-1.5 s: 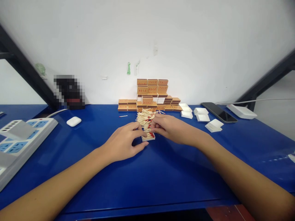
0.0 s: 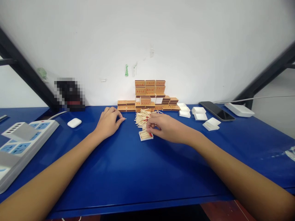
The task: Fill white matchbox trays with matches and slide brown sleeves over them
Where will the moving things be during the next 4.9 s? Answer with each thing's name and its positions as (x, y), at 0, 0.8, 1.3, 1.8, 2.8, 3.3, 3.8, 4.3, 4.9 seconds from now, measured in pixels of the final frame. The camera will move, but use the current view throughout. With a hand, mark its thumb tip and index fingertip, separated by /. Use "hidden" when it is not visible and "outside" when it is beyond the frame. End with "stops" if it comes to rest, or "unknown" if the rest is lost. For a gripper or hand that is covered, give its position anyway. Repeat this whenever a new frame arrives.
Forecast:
single matchstick: (124, 118) (140, 122) (144, 129) hidden hidden hidden hidden hidden hidden
left hand: (124, 118)/(121, 120) (141, 121)/(140, 126) (146, 140)/(142, 131) (146, 140)/(143, 132) stops
right hand: (149, 129)/(152, 134) (142, 124)/(144, 125) (148, 132)/(145, 134) (153, 123)/(151, 124) (157, 131)/(160, 130) (160, 131)/(161, 132) (160, 129)/(162, 130) (154, 130)/(155, 131) (162, 128)/(163, 129)

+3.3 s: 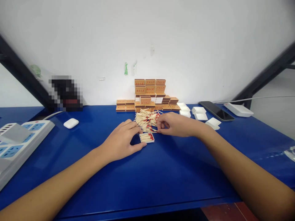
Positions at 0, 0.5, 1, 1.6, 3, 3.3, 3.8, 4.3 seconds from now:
right hand: (160, 131)/(162, 132) (161, 129)/(162, 130) (155, 130)/(156, 131) (162, 128)/(163, 129) (160, 131)/(161, 131) (151, 137)/(152, 138) (149, 133)/(150, 136) (150, 134)/(149, 138)

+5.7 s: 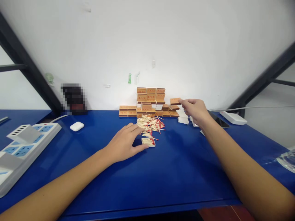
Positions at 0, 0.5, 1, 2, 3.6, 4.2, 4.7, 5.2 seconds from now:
white matchbox tray with matches: (148, 142) (150, 142) (150, 141) (156, 126) (153, 122) (150, 124) hidden hidden
brown matchbox sleeve: (175, 101) (147, 126) (143, 124) (144, 126) (144, 123) (143, 124) (146, 126) (146, 127)
left hand: (148, 145)/(146, 134) (145, 135)/(144, 124) (142, 131)/(140, 119) (143, 132)/(141, 122) (141, 125)/(140, 118) (139, 122)/(138, 121) (143, 125)/(145, 125) (145, 126)/(147, 126)
right hand: (177, 99)/(181, 106) (150, 126)/(154, 132) (154, 147)/(153, 139) (162, 129)/(157, 123) (155, 124)/(155, 120) (145, 129)/(147, 111) (142, 134)/(150, 114) (140, 135)/(151, 112)

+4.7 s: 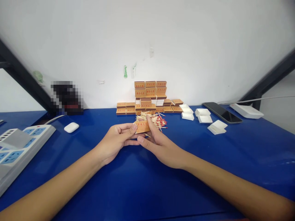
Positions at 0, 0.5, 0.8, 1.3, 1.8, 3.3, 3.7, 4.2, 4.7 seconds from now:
brown matchbox sleeve: (142, 127) (142, 127) (141, 128) (120, 106) hidden hidden hidden hidden hidden
left hand: (139, 125)/(143, 124) (142, 126)/(146, 125) (143, 126)/(146, 127) (117, 103)/(116, 108) (130, 107)/(123, 108) (134, 110)/(126, 106) (140, 111)/(131, 103) (142, 113)/(134, 102) (141, 110)/(135, 100)
right hand: (139, 136)/(149, 111) (136, 137)/(150, 109) (135, 138)/(146, 110) (158, 121)/(154, 109) (162, 118)/(158, 118) (162, 120)/(160, 123) (163, 119)/(161, 123) (163, 118)/(161, 121) (165, 117)/(163, 120)

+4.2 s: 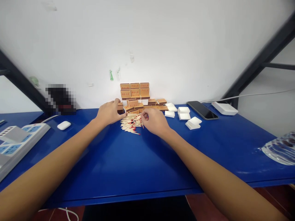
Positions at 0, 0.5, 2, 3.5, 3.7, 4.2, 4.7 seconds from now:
left hand: (126, 113)/(120, 103) (125, 110)/(121, 102) (130, 112)/(122, 111) (130, 106)/(126, 110) (129, 105)/(126, 108) (121, 109)/(119, 110) (122, 112)/(119, 108)
right hand: (144, 117)/(142, 119) (145, 116)/(143, 119) (142, 114)/(137, 114) (138, 111)/(135, 105) (139, 111)/(137, 105) (154, 107)/(151, 108) (151, 110)/(147, 110)

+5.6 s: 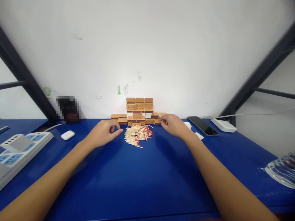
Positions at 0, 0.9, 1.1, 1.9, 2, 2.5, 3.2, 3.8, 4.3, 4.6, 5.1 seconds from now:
red-tipped matchstick: hidden hidden hidden (138, 147) (135, 152) (136, 154) (134, 155) (134, 155) (134, 155) hidden hidden
left hand: (121, 129)/(118, 131) (132, 163)/(127, 149) (131, 163)/(127, 149) (131, 160)/(127, 152) (132, 160)/(128, 152) (135, 160)/(129, 153) (132, 159)/(129, 152) (129, 163)/(129, 156) (129, 159)/(128, 153) (128, 158)/(127, 152) (127, 157)/(127, 150)
right hand: (163, 121)/(160, 123) (140, 158)/(140, 161) (138, 147)/(138, 149) (141, 148)/(144, 150) (140, 151)/(142, 154) (142, 152)/(144, 156) (143, 134)/(143, 136) (133, 133)/(132, 135) (128, 132)/(132, 135) (125, 148)/(129, 151) (132, 150)/(131, 153)

